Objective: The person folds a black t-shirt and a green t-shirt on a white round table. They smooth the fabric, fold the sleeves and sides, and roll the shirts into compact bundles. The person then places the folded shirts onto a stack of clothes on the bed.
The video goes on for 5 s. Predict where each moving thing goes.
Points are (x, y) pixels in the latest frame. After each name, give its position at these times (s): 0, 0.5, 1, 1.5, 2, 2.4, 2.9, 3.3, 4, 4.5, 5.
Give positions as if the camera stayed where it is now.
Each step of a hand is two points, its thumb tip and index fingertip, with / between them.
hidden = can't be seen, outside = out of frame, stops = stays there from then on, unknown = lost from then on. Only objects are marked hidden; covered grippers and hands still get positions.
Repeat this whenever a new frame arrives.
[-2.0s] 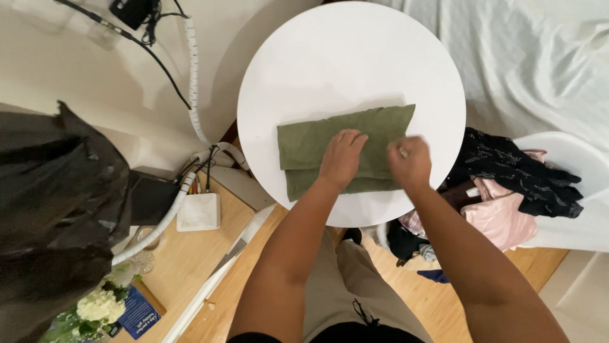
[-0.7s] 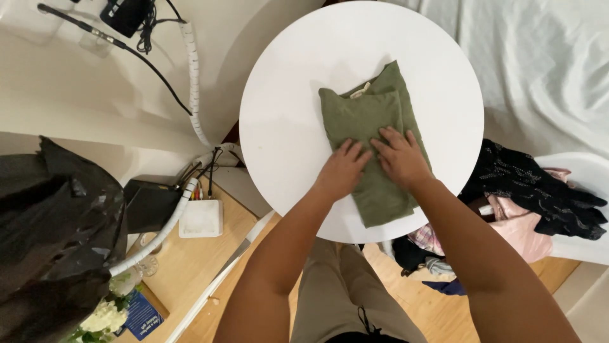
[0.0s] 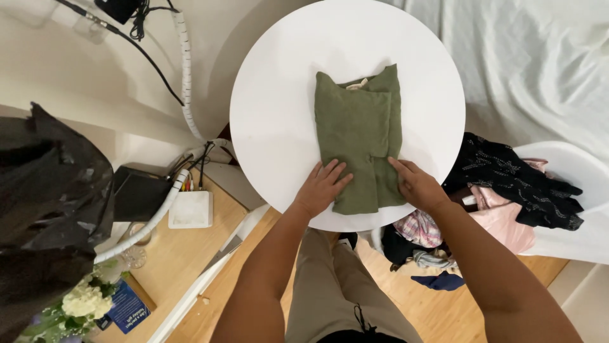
green t-shirt: (360, 141) (351, 141) (349, 124) (345, 112) (347, 111) (345, 108) (346, 97) (341, 136) (341, 212) (335, 242) (331, 278)
left hand: (334, 189)/(350, 173) (330, 181)/(338, 164) (315, 120)/(319, 123) (320, 103)/(318, 119) (316, 98)/(306, 114) (343, 113)/(343, 94) (350, 110)/(338, 78) (346, 149)/(336, 116) (321, 209)/(307, 191) (307, 229)/(286, 209) (289, 255)/(288, 225)
right hand: (405, 180)/(390, 156) (396, 173)/(382, 158) (391, 130)/(386, 140) (379, 112)/(379, 106) (384, 107)/(391, 110) (347, 111)/(349, 93) (358, 88)/(365, 70) (361, 130)/(381, 114) (366, 210)/(378, 192) (365, 243)/(386, 226) (376, 297)/(389, 272)

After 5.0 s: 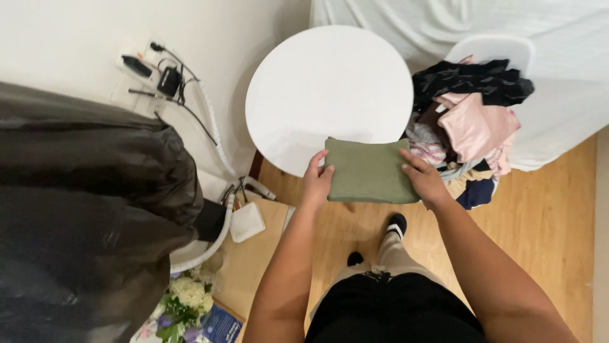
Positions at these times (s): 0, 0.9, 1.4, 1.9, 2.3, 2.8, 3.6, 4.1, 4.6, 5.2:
green t-shirt: (370, 171) outside outside outside outside outside outside outside outside outside
left hand: (333, 167)/(324, 151) outside outside outside outside outside outside outside outside outside
right hand: (406, 166)/(407, 148) outside outside outside outside outside outside outside outside outside

